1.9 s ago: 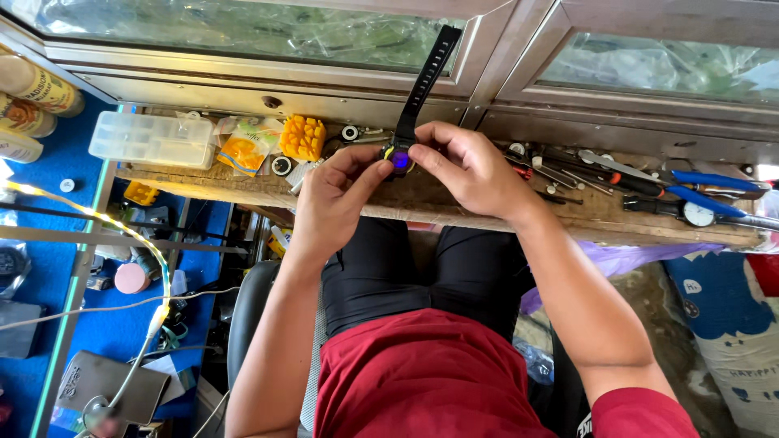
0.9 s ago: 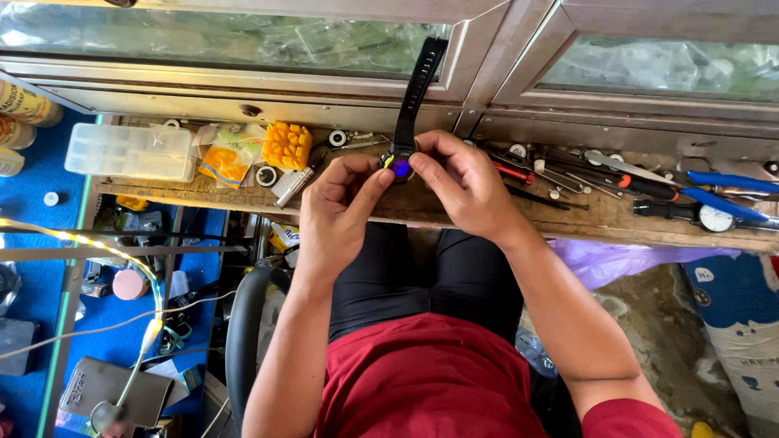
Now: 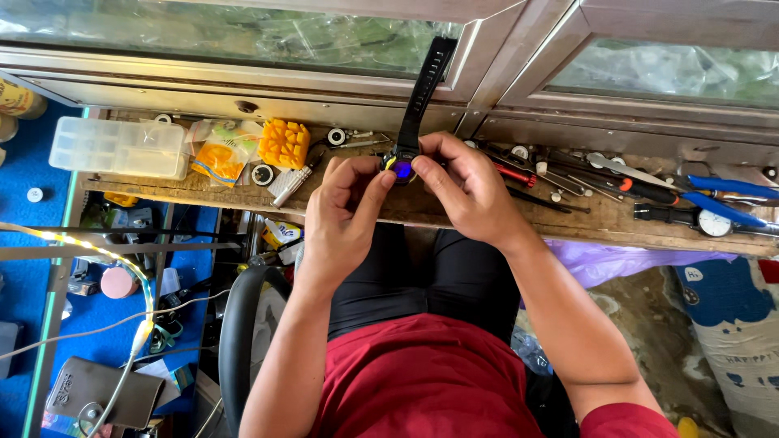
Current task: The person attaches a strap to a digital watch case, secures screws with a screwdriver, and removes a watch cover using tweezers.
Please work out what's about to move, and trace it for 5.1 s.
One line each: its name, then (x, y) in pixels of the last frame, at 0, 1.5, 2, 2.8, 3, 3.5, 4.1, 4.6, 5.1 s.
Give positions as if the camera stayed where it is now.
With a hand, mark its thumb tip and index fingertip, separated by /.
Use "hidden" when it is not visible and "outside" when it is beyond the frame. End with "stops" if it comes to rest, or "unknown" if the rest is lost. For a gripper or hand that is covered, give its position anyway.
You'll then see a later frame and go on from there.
left hand: (388, 174)/(387, 174) (387, 163)/(389, 154) (391, 163)/(392, 153) (395, 168)/(392, 144) (399, 174)/(395, 151) (402, 182)/(398, 168) stops

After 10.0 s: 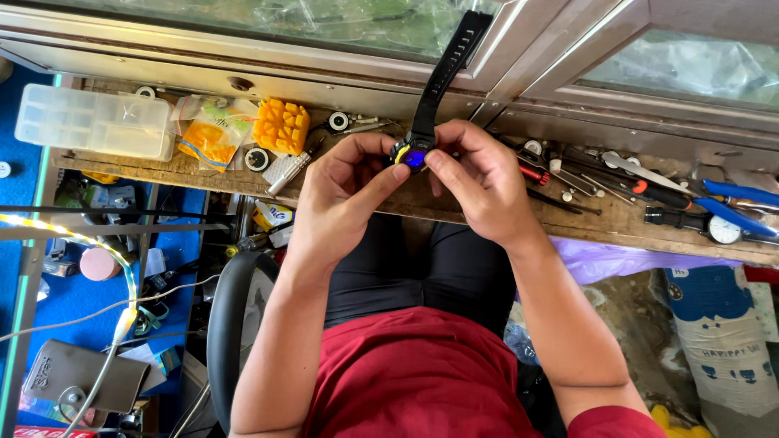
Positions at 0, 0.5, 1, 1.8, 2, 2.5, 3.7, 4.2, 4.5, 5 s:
black digital watch with strap: (414, 156) (410, 172) (404, 175) (419, 174) (421, 175) (422, 171) (410, 180) stops
red precision screwdriver: (528, 170) (528, 170) (528, 170) (528, 170) (528, 170) (528, 170) (528, 170) (504, 146) (505, 148) (550, 132)
left hand: (411, 170)/(405, 154) (397, 178)/(401, 165) (388, 188)/(398, 188) (436, 204)/(407, 138) (442, 206)/(405, 138) (437, 194)/(418, 140) (431, 200)/(403, 166) (429, 200)/(404, 164) (430, 201)/(405, 165) (433, 200)/(408, 175)
right hand: (434, 155)/(423, 151) (419, 180)/(420, 155) (449, 192)/(440, 193) (449, 220)/(437, 214) (452, 227)/(442, 217) (517, 163)/(510, 158) (520, 162)/(529, 156) (521, 161)/(527, 157) (527, 156)/(533, 156) (580, 146)/(588, 123)

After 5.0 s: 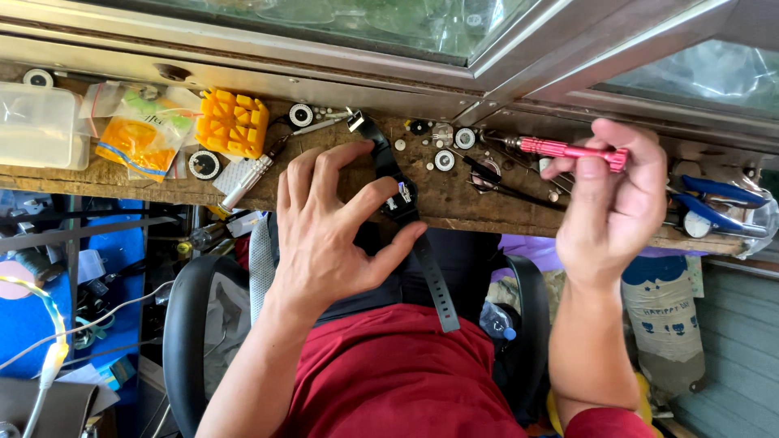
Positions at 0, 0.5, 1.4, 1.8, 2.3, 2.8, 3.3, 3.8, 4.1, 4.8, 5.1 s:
red precision screwdriver: (562, 150) (524, 176) (519, 174) (520, 173) (519, 173) (521, 175) (524, 177) (491, 180) (483, 184) (476, 185) (473, 186)
left hand: (423, 219)/(394, 190) (425, 217)/(393, 190) (427, 219)/(393, 192) (426, 219)/(393, 194) (426, 219)/(394, 200) (425, 219)/(394, 199) (424, 219)/(392, 200) (419, 222)/(387, 202) stops
right hand: (585, 158)/(594, 132) (557, 176)/(551, 169) (548, 176)/(545, 165) (549, 175)/(545, 164) (546, 174)/(543, 163) (551, 173)/(547, 164) (556, 174)/(553, 165) (528, 177)/(523, 164) (518, 178)/(515, 168) (506, 181)/(507, 169) (505, 183)/(506, 171)

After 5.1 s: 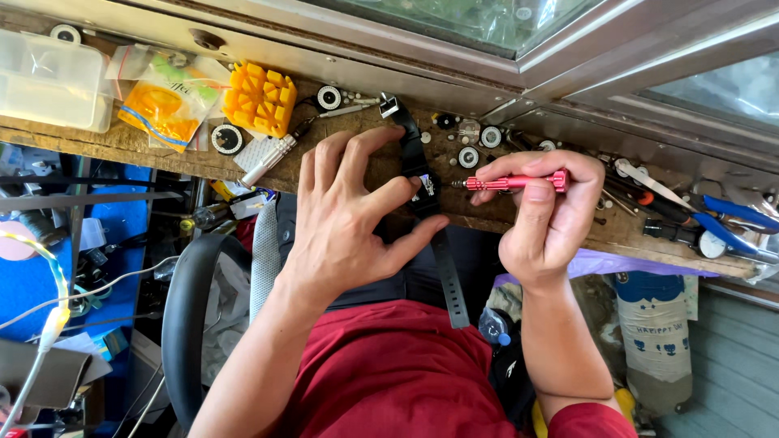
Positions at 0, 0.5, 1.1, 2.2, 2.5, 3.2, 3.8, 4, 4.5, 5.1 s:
red precision screwdriver: (510, 183) (508, 184) (502, 182) (461, 176) (457, 178) (468, 170) (473, 169) (468, 173) (469, 169) (589, 184)
left hand: (445, 213)/(410, 194) (446, 214)/(411, 195) (446, 215)/(408, 196) (445, 221)/(414, 196) (447, 220)/(415, 195) (447, 220)/(415, 195) (450, 220)/(417, 194) (450, 219)/(418, 193) (452, 221)/(420, 195) (466, 232)/(418, 184)
right hand: (540, 183)/(540, 171) (537, 182)/(536, 172) (512, 176)/(526, 173) (459, 184)/(495, 178) (460, 191)/(491, 181) (453, 181)/(492, 179) (456, 184)/(500, 184) (460, 188)/(489, 170) (452, 186)/(495, 177) (562, 209)/(562, 174)

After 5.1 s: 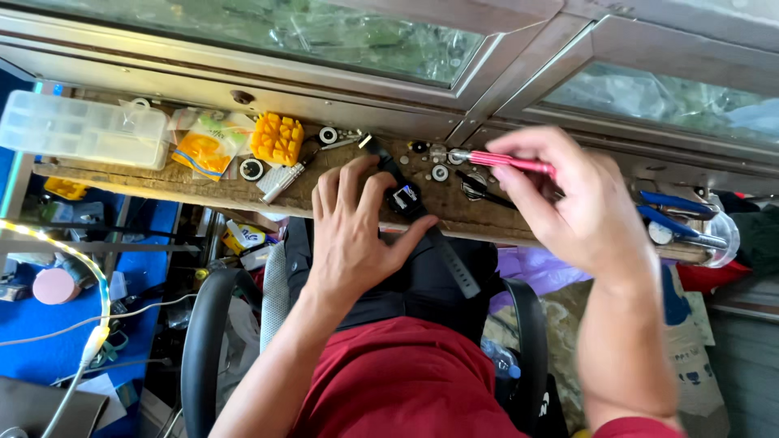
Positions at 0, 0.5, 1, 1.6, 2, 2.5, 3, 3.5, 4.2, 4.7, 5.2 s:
black digital watch with strap: (405, 197) (404, 196) (393, 190) (396, 196) (396, 195) (396, 198) (390, 198) stops
red precision screwdriver: (505, 161) (551, 199) (499, 197) (496, 196) (498, 195) (498, 197) (473, 200) (455, 207) stops
left hand: (435, 218)/(394, 184) (409, 221)/(383, 180) (394, 208)/(360, 180) (395, 220)/(335, 170) (401, 217)/(383, 179) (400, 216)/(395, 192) (399, 218)/(393, 202) (396, 216)/(391, 202) (396, 216)/(391, 202) (396, 215)/(394, 195) (396, 215)/(395, 204)
right hand: (491, 181)/(487, 157) (556, 205)/(545, 193) (505, 201)/(494, 189) (502, 198)/(490, 186) (504, 197)/(490, 186) (507, 200)/(494, 187) (482, 201)/(467, 190) (460, 211)/(448, 199) stops

